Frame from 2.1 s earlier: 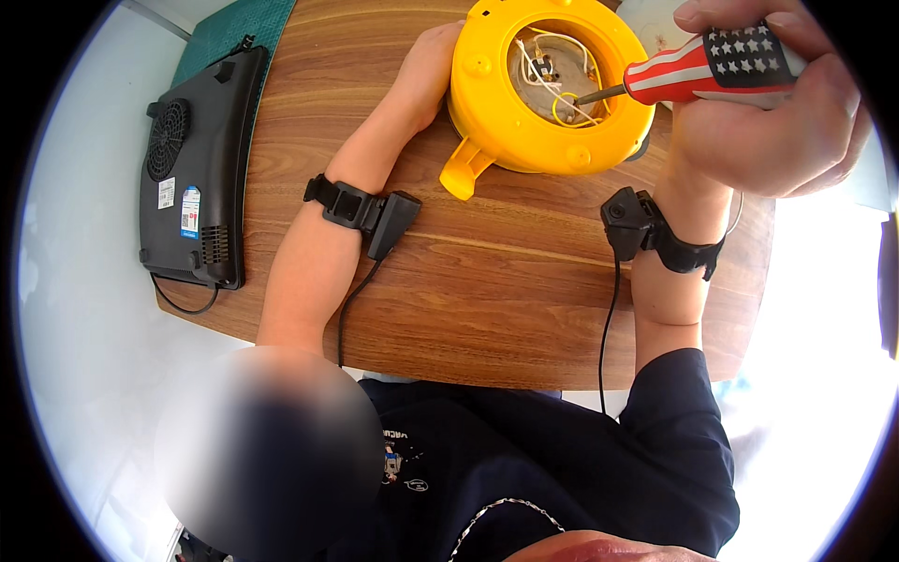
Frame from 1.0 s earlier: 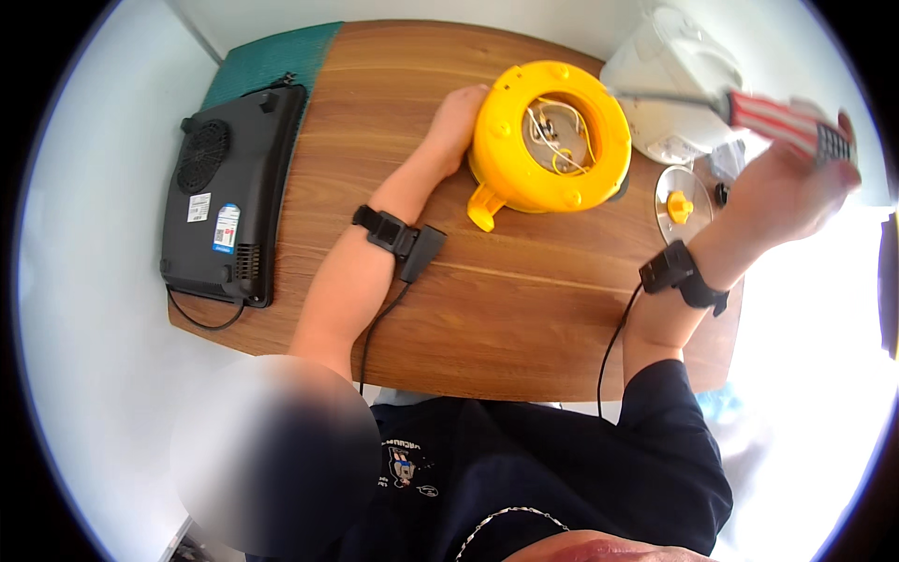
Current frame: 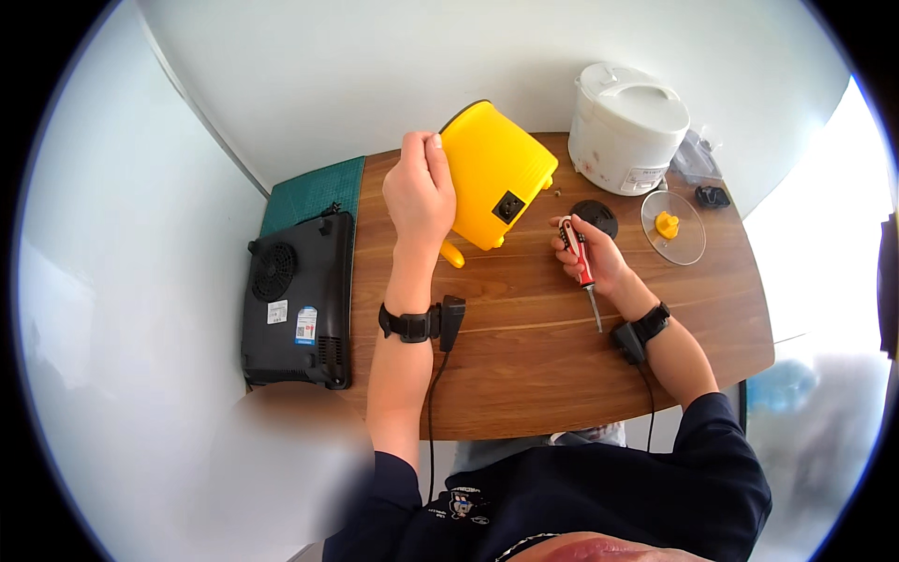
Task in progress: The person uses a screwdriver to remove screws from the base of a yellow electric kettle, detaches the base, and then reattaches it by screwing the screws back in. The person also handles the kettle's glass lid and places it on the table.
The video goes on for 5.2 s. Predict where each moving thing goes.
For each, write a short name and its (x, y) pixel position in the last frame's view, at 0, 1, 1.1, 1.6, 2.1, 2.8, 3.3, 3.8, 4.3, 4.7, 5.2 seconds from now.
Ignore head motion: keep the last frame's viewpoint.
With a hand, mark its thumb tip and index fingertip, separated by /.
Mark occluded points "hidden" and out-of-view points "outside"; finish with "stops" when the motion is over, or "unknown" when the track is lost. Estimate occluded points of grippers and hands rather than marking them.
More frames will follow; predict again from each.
yellow electric kettle body: (492, 174) (501, 207) (499, 208) (495, 215) (497, 213) (520, 229) (519, 233) (520, 234) (522, 234) (518, 232) (509, 240)
stars-and-stripes screwdriver: (583, 267) (565, 282) (564, 285) (562, 289) (559, 289) (554, 290) (559, 294) (562, 292) stops
dark metal inner pot: (530, 185) (506, 200) (503, 202) (501, 207) (504, 198) (492, 187) (496, 179) (502, 177) (501, 181) (496, 185) (487, 190)
left hand: (437, 137)/(438, 144) (562, 235)/(545, 232) (561, 237)/(542, 236) (546, 248)/(533, 247) (555, 242)/(525, 239) (524, 214)/(514, 214) (517, 203)/(511, 201) (507, 192)/(500, 181) (490, 178)/(478, 169) (481, 172)/(473, 167) (467, 164)/(457, 172)
right hand: (575, 216)/(554, 223) (557, 237)/(554, 233) (556, 240)/(553, 235) (550, 243)/(548, 235) (547, 243)/(546, 232) (536, 250)/(538, 227) (530, 259)/(538, 223) (536, 258)/(544, 218) stops

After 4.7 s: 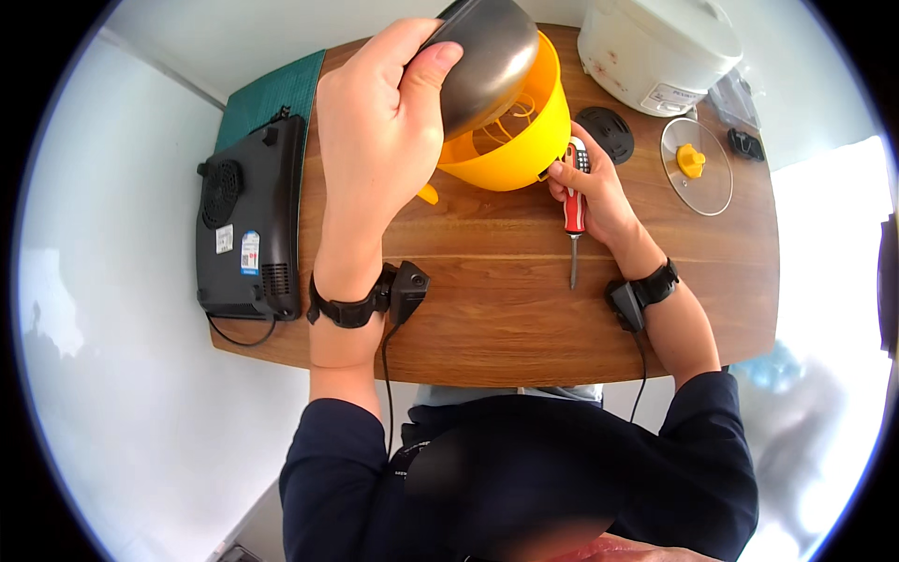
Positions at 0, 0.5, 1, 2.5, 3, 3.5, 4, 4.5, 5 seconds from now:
yellow electric kettle body: (514, 129) (500, 140) (497, 144) (514, 80) (507, 93) (494, 107) (499, 111) (507, 108) (520, 106)
stars-and-stripes screwdriver: (575, 208) (573, 211) (574, 212) (608, 188) (640, 147) (632, 111) (618, 101) (682, 131) (721, 147)
dark metal inner pot: (480, 63) (467, 70) (466, 71) (427, 22) (510, 96) (497, 103) (502, 100) (507, 96) (516, 95)
left hand: (455, 43)/(446, 38) (434, 33)/(422, 46) (431, 32)/(415, 53) (414, 25)/(416, 26) (411, 66)/(436, 61) (430, 75)/(449, 68) stops
right hand: (548, 164)/(545, 125) (546, 163)/(544, 131) (544, 165)/(543, 131) (589, 112)/(582, 85) (593, 82)/(591, 37) (582, 84)/(584, 65) (582, 84)/(584, 61) (693, 64)/(688, 40) (738, 130)/(768, 96)

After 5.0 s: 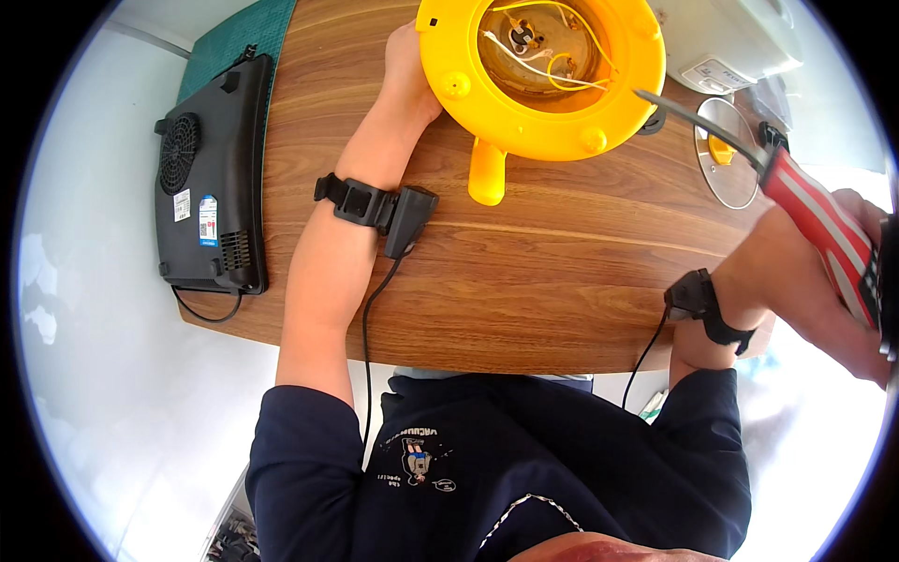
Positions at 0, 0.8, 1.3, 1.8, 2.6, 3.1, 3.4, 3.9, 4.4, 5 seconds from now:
yellow electric kettle body: (541, 59) (555, 68) (558, 67) (560, 67) (554, 67) (555, 60) (552, 65) (544, 69) (540, 59) (538, 67)
stars-and-stripes screwdriver: (804, 200) (656, 89) (660, 83) (659, 83) (633, 102) (634, 109) (627, 124) (615, 130) (641, 118) (638, 124)
left hand: (433, 8)/(459, 5) (440, 14)/(466, 16) (443, 10)/(471, 12) (441, 6)/(473, 9) (443, 7)/(470, 7) (439, 8)/(468, 8) (441, 10)/(474, 10) (421, 30)/(444, 27) (426, 23)/(450, 20) (438, 21)/(461, 18)
right hand: (831, 197)/(864, 174) (713, 132)/(753, 105) (712, 137)/(762, 107) (707, 140)/(761, 107) (667, 145)/(724, 141) (658, 140)/(717, 157) (627, 157)/(685, 151) (603, 166)/(654, 157) (660, 154)/(689, 141) (652, 149)/(688, 145)

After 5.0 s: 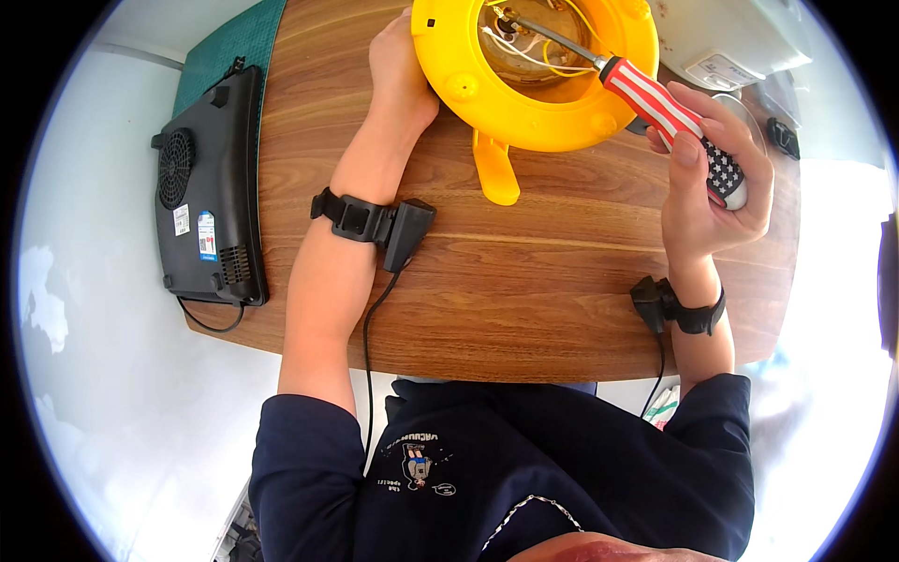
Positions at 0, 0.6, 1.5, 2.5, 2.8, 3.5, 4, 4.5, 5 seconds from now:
stars-and-stripes screwdriver: (648, 98) (642, 100) (637, 104) (644, 103) (643, 101) (636, 106) (637, 102) (627, 102) (617, 104)
left hand: (421, 11)/(446, 6) (418, 10)/(444, 5) (414, 13)/(445, 7) (397, 13)/(433, 3) (394, 14)/(431, 6) (402, 10)/(440, 5) (406, 11)/(436, 5) (392, 13)/(434, 7) (414, 13)/(436, 10)
right hand: (666, 127)/(706, 119) (651, 132)/(700, 122) (640, 136)/(691, 125) (661, 131)/(705, 125) (658, 128)/(703, 122) (646, 136)/(697, 128) (647, 131)/(699, 121) (632, 134)/(681, 124) (605, 135)/(662, 129)

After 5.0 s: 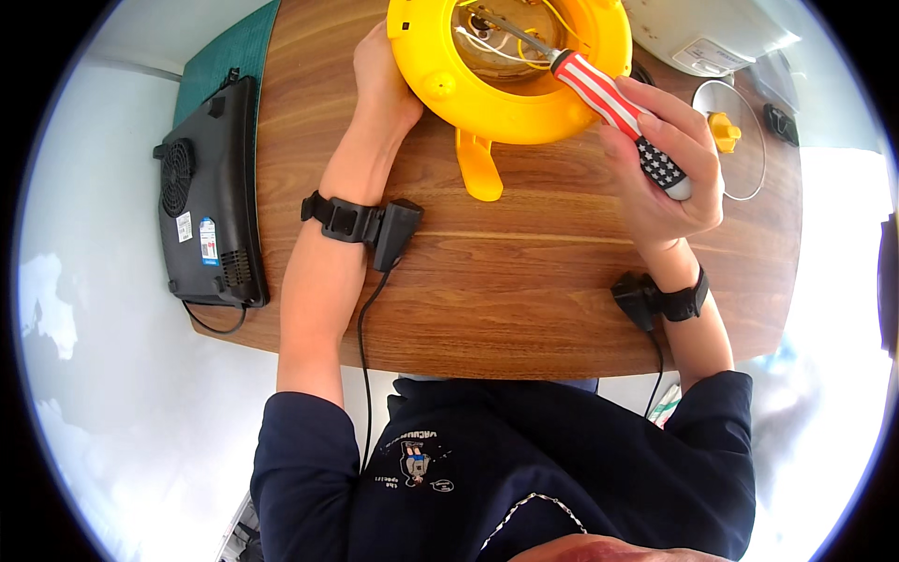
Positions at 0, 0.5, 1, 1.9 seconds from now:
stars-and-stripes screwdriver: (597, 91) (629, 73) (648, 78) (648, 80)
right hand: (588, 124)/(643, 113) (647, 105)/(696, 97) (683, 98)/(722, 95) (682, 99)/(721, 95)

